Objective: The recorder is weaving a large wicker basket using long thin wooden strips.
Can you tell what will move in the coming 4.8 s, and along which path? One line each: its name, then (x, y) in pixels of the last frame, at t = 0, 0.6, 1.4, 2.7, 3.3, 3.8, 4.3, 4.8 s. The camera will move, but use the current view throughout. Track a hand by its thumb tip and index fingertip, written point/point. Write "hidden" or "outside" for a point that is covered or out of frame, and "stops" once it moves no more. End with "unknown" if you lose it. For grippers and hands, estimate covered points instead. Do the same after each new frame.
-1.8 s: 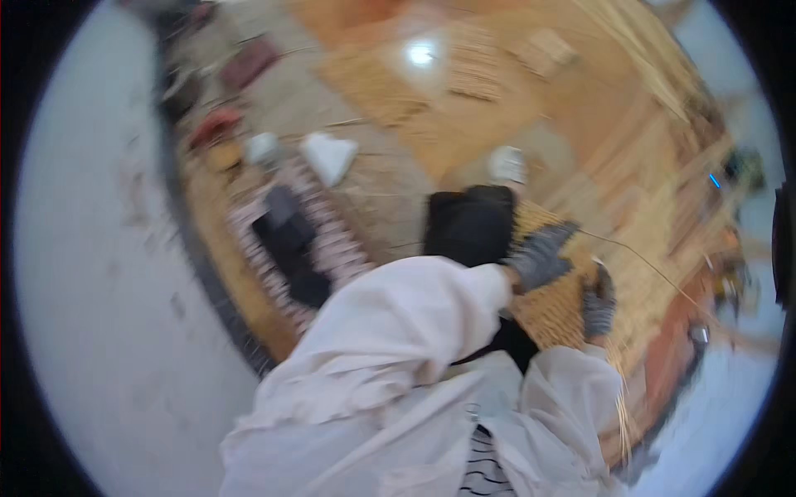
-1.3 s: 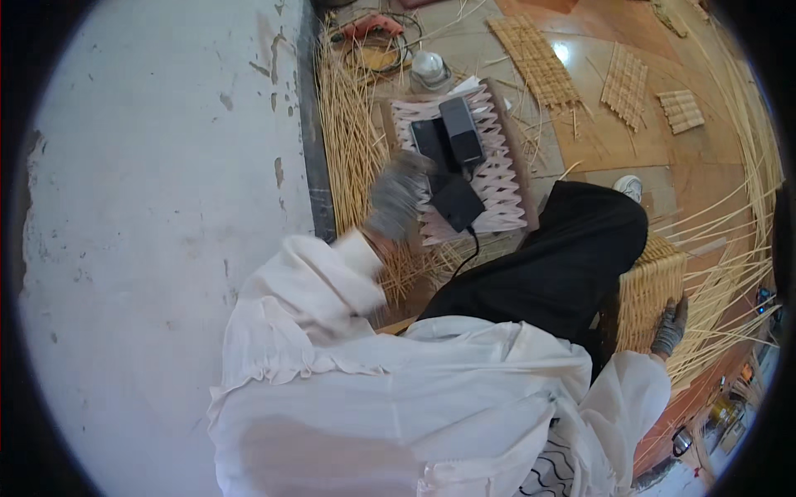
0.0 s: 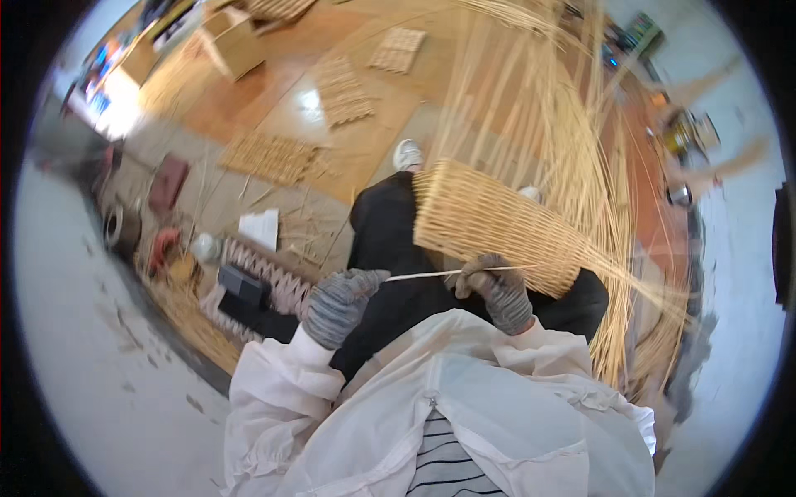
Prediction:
unfinished rectangular wicker basket: (498, 230) (518, 226) (508, 220) (482, 219) (516, 226) (520, 221) (545, 232) (542, 246)
thin wicker strip: (429, 275) (490, 180) hidden hidden hidden hidden hidden hidden
left hand: (372, 287)/(381, 277) (456, 180)/(449, 160) (482, 209)/(479, 177) (459, 158)/(454, 158) (459, 180)/(454, 154) (498, 194)/(497, 168) (481, 156)/(472, 137) (434, 110)/(433, 127)
right hand: (480, 280)/(475, 264) (538, 192)/(532, 192) (537, 150)/(534, 144) (486, 127)/(489, 115) (483, 176)/(487, 156) (524, 191)/(521, 186) (606, 237)/(604, 233) (624, 234)/(620, 239)

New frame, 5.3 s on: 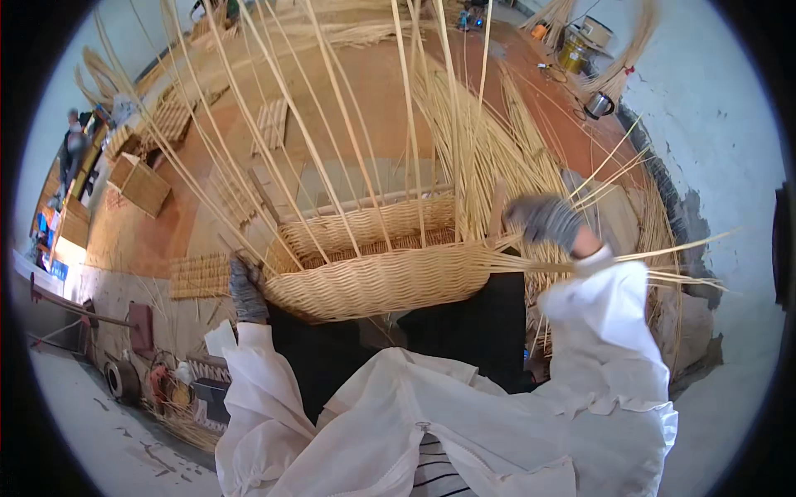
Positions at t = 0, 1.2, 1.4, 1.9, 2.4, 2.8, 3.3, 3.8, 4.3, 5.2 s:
unfinished rectangular wicker basket: (379, 267) (356, 253) (347, 252) (354, 254) (390, 278) (368, 265) (365, 272) (362, 268) (369, 261) (363, 267)
wooden dowel: (371, 201) (366, 217) (358, 222) (368, 221) (378, 219) (369, 222) (368, 202) (378, 206) (393, 211) (353, 237)
left hand: (232, 258)/(243, 263) (237, 273)/(253, 281) (232, 275)/(252, 285) (229, 275)/(239, 275) (246, 241)/(256, 244) (264, 195)/(262, 203) (262, 186)/(262, 195) (258, 258)/(256, 251) (238, 242)/(247, 234) (266, 246)/(268, 247)
right hand: (515, 215)/(510, 211) (449, 160)/(450, 166) (443, 168)/(445, 173) (445, 173)/(447, 179) (454, 176)/(456, 181) (441, 179)/(444, 184) (436, 163)/(438, 169) (541, 108)/(532, 108) (505, 232)/(506, 218) (449, 231)/(449, 218)

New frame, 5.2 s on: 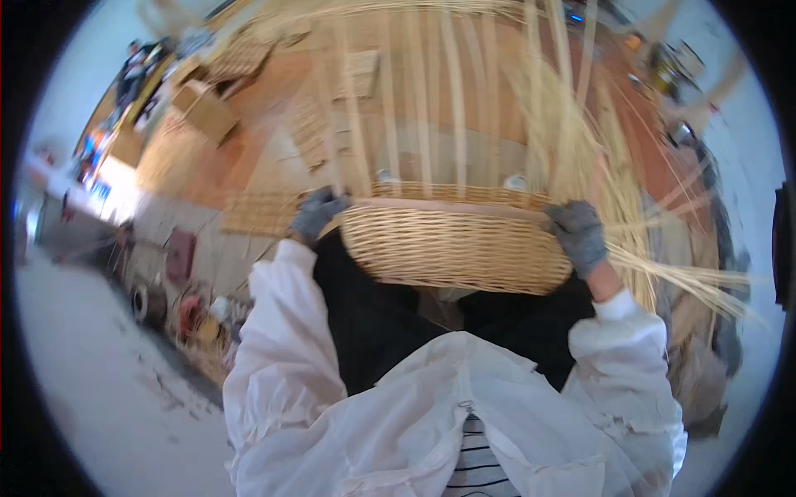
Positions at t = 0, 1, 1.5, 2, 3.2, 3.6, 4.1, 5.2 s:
unfinished rectangular wicker basket: (454, 242) (464, 243) (464, 239) (441, 241) (473, 241) (470, 240) (469, 237) (468, 248)
wooden dowel: (450, 207) (459, 201) (464, 202) (453, 204) (453, 217) (467, 220) (466, 202) (466, 195)
right hand: (550, 226)/(552, 212) (562, 209)/(566, 199) (570, 216)/(571, 196) (500, 225)/(506, 198) (575, 164)/(586, 169) (571, 243)/(574, 218) (576, 210)/(576, 196) (573, 211)/(576, 198)

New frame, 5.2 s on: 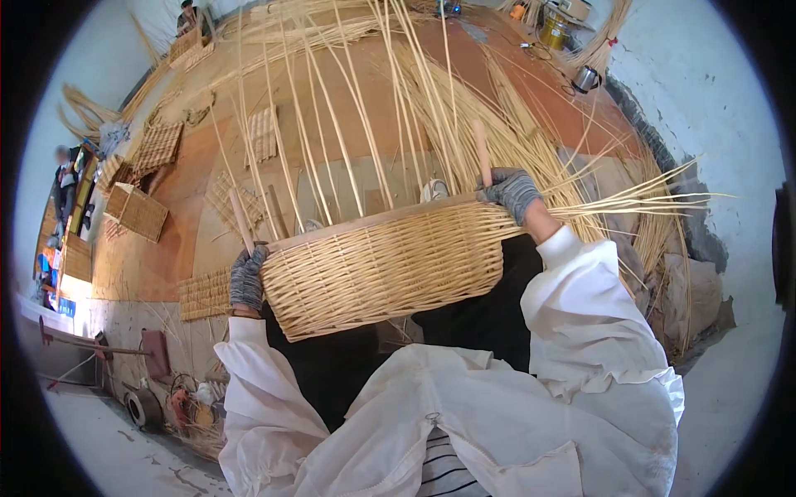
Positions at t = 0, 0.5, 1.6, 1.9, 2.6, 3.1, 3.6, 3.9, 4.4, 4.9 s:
unfinished rectangular wicker basket: (388, 267) (382, 271) (361, 290) (364, 276) (376, 265) (374, 259) (368, 261) (366, 264) (380, 268) (383, 260)
wooden dowel: (371, 220) (365, 228) (330, 237) (341, 233) (371, 219) (368, 219) (356, 223) (354, 223) (366, 224) (366, 219)
blue tape measure: hidden hidden hidden (568, 372) (572, 309) (440, 144) (456, 171) (454, 194) (456, 212) (467, 188)
left hand: (263, 248)/(267, 246) (261, 250)/(267, 248) (253, 261)/(254, 253) (249, 242)/(258, 247) (271, 231)/(272, 228) (256, 208)/(262, 201) (278, 245)/(277, 231) (276, 242)/(281, 235) (272, 242)/(276, 240) (265, 233)/(274, 229)
right hand: (478, 198)/(479, 185) (465, 203)/(469, 192) (525, 330)/(529, 330) (514, 333)/(518, 334) (569, 281)/(561, 283) (429, 147)/(451, 157) (435, 185)/(441, 182) (446, 202)/(440, 190) (443, 212)/(435, 196) (432, 190)/(449, 208)

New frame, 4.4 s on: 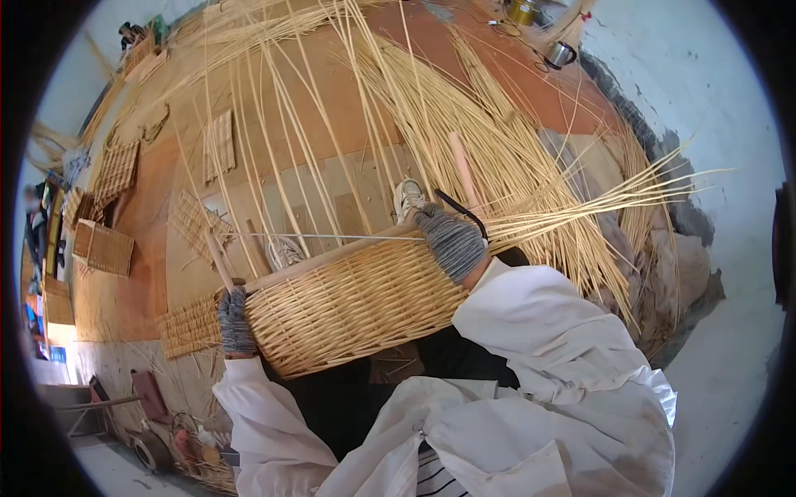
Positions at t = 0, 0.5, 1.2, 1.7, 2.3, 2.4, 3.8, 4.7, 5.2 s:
unfinished rectangular wicker basket: (361, 302) (363, 297) (361, 298) (380, 290) (367, 296) (370, 295) (371, 297) (369, 296) (383, 292)
wooden dowel: (338, 253) (334, 253) (343, 250) (363, 244) (341, 250) (346, 247) (346, 246) (345, 248) (358, 247)
blue tape measure: (442, 234) (457, 213) (475, 127) (501, 142) (536, 225) (557, 285) (512, 208) (511, 207) (500, 132)
left hand: (236, 292)/(241, 287) (226, 285)/(236, 275) (215, 252)/(201, 238) (208, 252)/(198, 240) (209, 296)/(213, 288) (228, 301)/(228, 293) (215, 301)/(216, 295) (216, 294)/(221, 299) (190, 221)/(198, 230)
right hand: (427, 236)/(415, 217) (415, 220)/(437, 236) (447, 149)/(460, 147) (475, 142)/(489, 144) (504, 216)/(503, 215) (536, 278)/(536, 280) (487, 217)/(502, 219) (494, 212)/(503, 202) (474, 130)/(484, 133)

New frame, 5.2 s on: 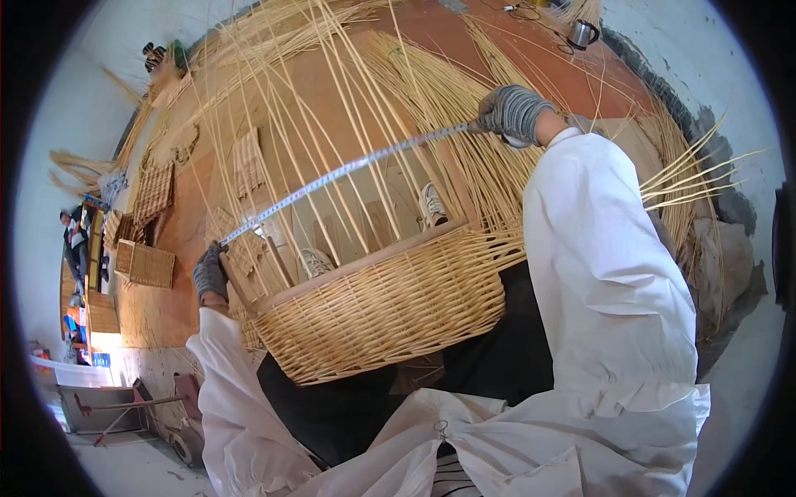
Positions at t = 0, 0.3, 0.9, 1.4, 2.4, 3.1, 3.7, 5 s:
unfinished rectangular wicker basket: (386, 307) (369, 314) (367, 319) (380, 305) (378, 308) (370, 315) (382, 312) (334, 350)
wooden dowel: (361, 263) (344, 270) (347, 269) (358, 264) (349, 262) (344, 268) (355, 263) (294, 345)
blue tape measure: (506, 128) (490, 134) (513, 141) (510, 141) (591, 323) hidden hidden hidden
left hand: (215, 241)/(223, 248) (196, 269)/(199, 260) (204, 264)/(219, 259) (210, 264)/(215, 261) (241, 309)/(245, 300) (238, 303)/(253, 305) (231, 299)/(243, 302) (139, 299)/(153, 315)
right hand: (476, 130)/(489, 131) (465, 132)/(482, 135) (478, 145)/(495, 148) (475, 148)/(491, 144) (579, 326)/(579, 320) (574, 325)/(576, 321) (470, 191)/(481, 193) (447, 211)/(430, 210)

